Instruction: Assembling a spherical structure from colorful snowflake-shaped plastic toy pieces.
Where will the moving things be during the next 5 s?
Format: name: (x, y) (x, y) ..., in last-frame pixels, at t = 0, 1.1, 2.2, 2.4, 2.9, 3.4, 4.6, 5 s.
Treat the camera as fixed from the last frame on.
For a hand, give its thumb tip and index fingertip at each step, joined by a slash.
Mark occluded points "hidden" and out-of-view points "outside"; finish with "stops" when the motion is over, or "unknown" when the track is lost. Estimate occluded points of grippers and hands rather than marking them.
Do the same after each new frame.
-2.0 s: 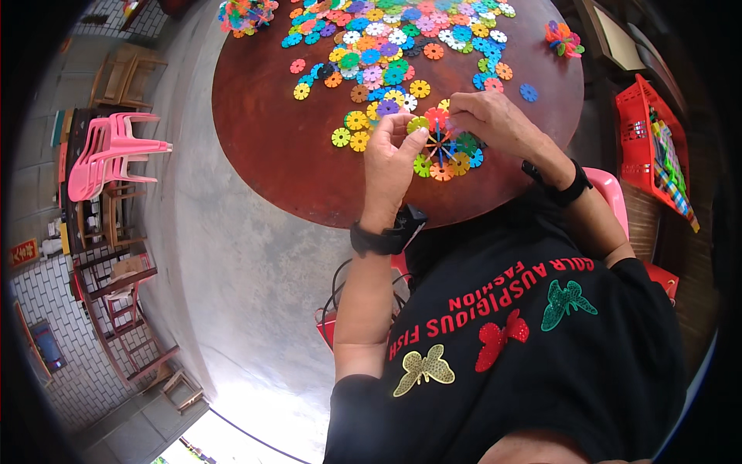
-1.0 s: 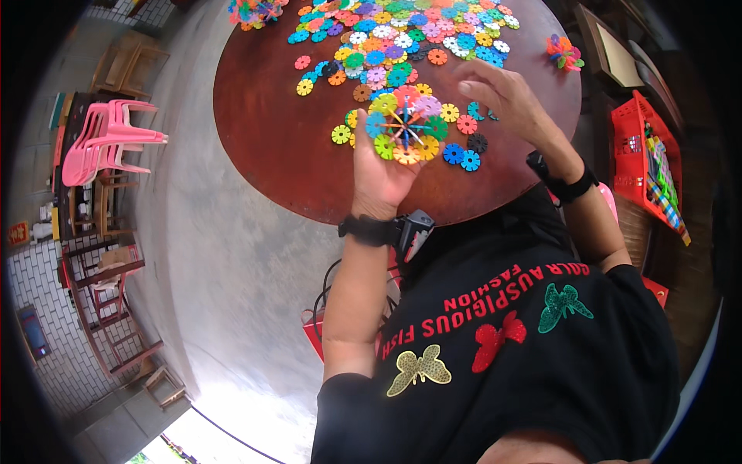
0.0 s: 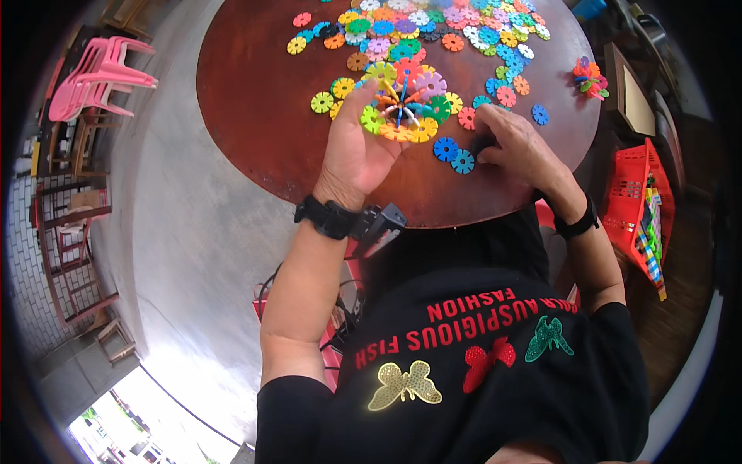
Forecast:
multicolored snowflake disc assembly: (402, 104) (421, 106) (407, 108) (403, 110) (420, 119) stops
coral snowflake disc: (467, 118) hidden (488, 131) (485, 131) (482, 124) (475, 135) (473, 121) (464, 115)
black snowflake disc: (483, 139) hidden hidden hidden hidden (518, 111) stops
left hand: (364, 73)/(402, 69) (399, 87)/(415, 74) (385, 86)/(398, 73) (371, 79)/(399, 71) (397, 93)/(408, 82) (408, 96)/(420, 85) (404, 87)/(416, 76) (402, 86)/(414, 81)
right hand: (486, 148)/(482, 120) (481, 129)/(474, 119) (488, 133)/(492, 111) (487, 137)/(494, 122) (486, 126)/(488, 119) (475, 141)/(485, 131) (478, 134)/(481, 114) (469, 161)/(468, 137)

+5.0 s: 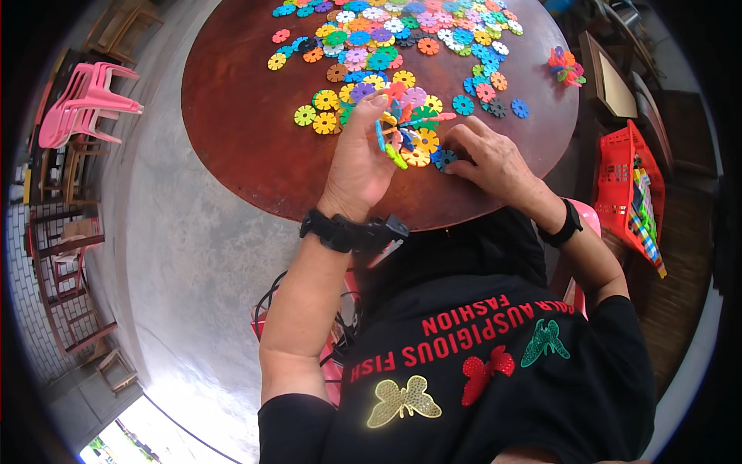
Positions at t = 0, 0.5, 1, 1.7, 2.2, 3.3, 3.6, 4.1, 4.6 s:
multicolored snowflake disc assembly: (405, 125) (406, 123) (413, 125) (417, 135) (422, 141) (422, 139) (433, 151) (422, 144) (409, 134)
coral snowflake disc: (445, 116) (447, 97) (447, 99) (451, 111) (457, 119) (460, 113) (447, 104) (434, 97) (414, 86)
light blue snowflake disc: (446, 161) (454, 164) (469, 130) (463, 142) (467, 145) (464, 143) (469, 133) (462, 120) (447, 105)
left hand: (382, 93)/(394, 87) (367, 91)/(398, 83) (389, 100)/(395, 93) (406, 115)/(401, 96) (413, 126)/(407, 115) (381, 93)/(407, 96) (413, 119)/(423, 116) (391, 99)/(414, 97) (369, 97)/(397, 92)
right hand: (455, 163)/(452, 139) (460, 164)/(451, 134) (475, 135)/(477, 124) (469, 146)/(476, 138) (472, 150)/(477, 140) (471, 148)/(472, 137) (486, 124)/(482, 111) (490, 117)/(476, 99) (478, 121)/(468, 97)

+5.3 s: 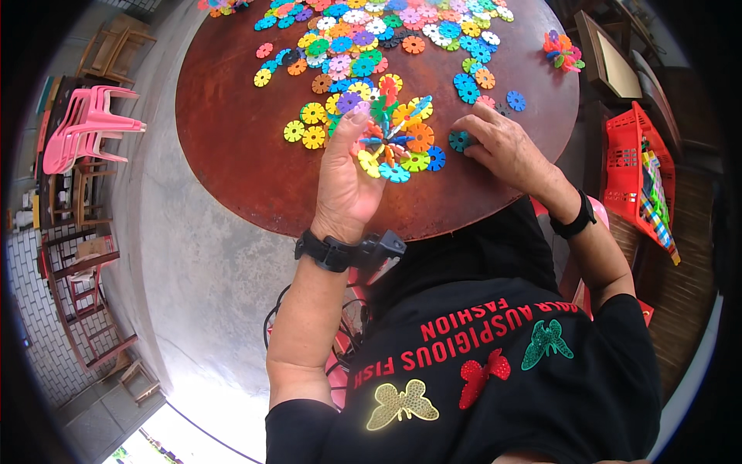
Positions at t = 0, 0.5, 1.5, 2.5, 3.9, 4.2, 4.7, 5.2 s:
multicolored snowflake disc assembly: (391, 139) (382, 135) (365, 124) (407, 150) (416, 152) (420, 156) (388, 134) (392, 138)
coral snowflake disc: (388, 88) (372, 85) (350, 78) (408, 97) (420, 100) (407, 110) (347, 104) (352, 104)
light blue snowflake disc: (422, 106) (408, 97) (386, 88) (441, 117) (447, 122) (443, 116) (376, 90) (387, 92)
yellow snowflake disc: hidden hidden (431, 108) (459, 152) (454, 152) (454, 147) (411, 96) (420, 102)
left hand: (357, 106)/(367, 98) (335, 104)/(363, 89) (323, 101)/(346, 88) (377, 115)/(382, 107) (394, 119)/(401, 113) (400, 127)/(402, 114) (369, 115)/(371, 102) (373, 117)/(379, 103)
right hand: (471, 148)/(461, 125) (482, 116)/(471, 88) (435, 107)/(435, 86) (469, 155)/(473, 142) (463, 153)/(467, 144) (473, 144)/(472, 136) (492, 104)/(491, 88) (493, 104)/(493, 94)

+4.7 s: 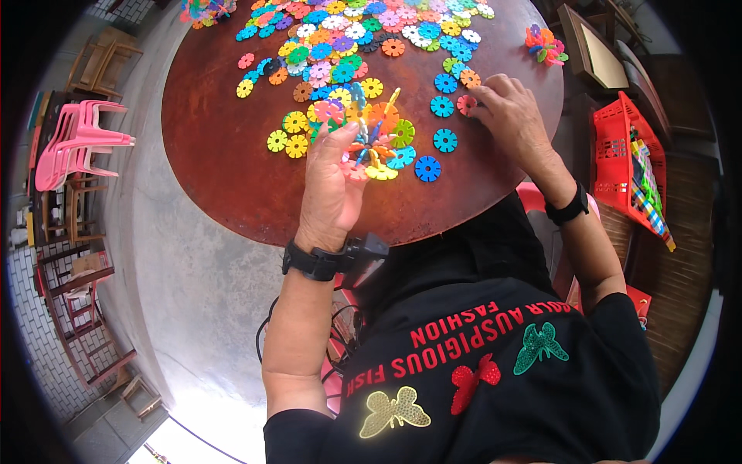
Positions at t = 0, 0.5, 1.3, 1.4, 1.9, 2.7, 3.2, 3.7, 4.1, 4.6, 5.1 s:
multicolored snowflake disc assembly: (371, 139) (375, 142) (389, 149) (389, 150) (394, 158) (396, 159) (340, 118) (339, 119) (345, 108) (300, 108) (263, 119)
coral snowflake disc: (328, 111) (334, 111) (347, 116) (348, 117) (360, 118) (360, 119) (298, 118) (294, 118) (292, 110) (251, 127) (225, 141)
light blue snowflake disc: (357, 95) (367, 97) (382, 102) (382, 103) (393, 110) (399, 111) (340, 73) (308, 79) (283, 85) (254, 94) (224, 111)
yellow snowflake disc: (392, 100) (401, 105) (417, 111) (418, 112) (427, 125) (432, 131) (371, 87) (345, 79) (345, 60) (281, 69) (248, 86)
coral snowflake disc: (466, 104) (471, 105) (445, 143) (444, 145) (441, 156) (435, 162) (376, 85) (375, 88) (380, 70) (316, 62) (273, 77)
left hand: (350, 121)/(353, 108) (355, 122)/(361, 108) (361, 128)/(374, 118) (360, 130)/(373, 120) (373, 130)/(378, 121) (375, 142)/(382, 123) (309, 111)/(328, 91) (301, 118)/(323, 99) (316, 108)/(332, 90) (273, 101)/(289, 90) (241, 119)/(254, 106)
right hand: (475, 102)/(474, 87) (476, 103)/(476, 93) (454, 143)/(459, 133) (454, 142)/(458, 135) (448, 152)/(455, 143) (444, 161)/(453, 153) (468, 121)/(446, 104) (473, 96)/(463, 78) (482, 104)/(482, 83) (475, 80)/(471, 70) (426, 86)/(418, 72)

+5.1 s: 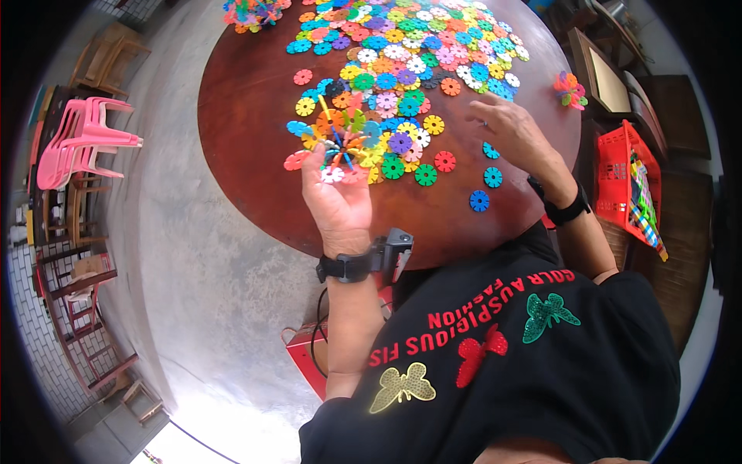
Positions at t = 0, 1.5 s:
multicolored snowflake disc assembly: (339, 143) (358, 139)
coral snowflake disc: (297, 160) (312, 141)
yellow snowflake disc: (434, 124) (412, 135)
left hand: (318, 141)/(327, 128) (322, 134)/(337, 115)
right hand: (478, 126)/(472, 112) (424, 134)/(428, 125)

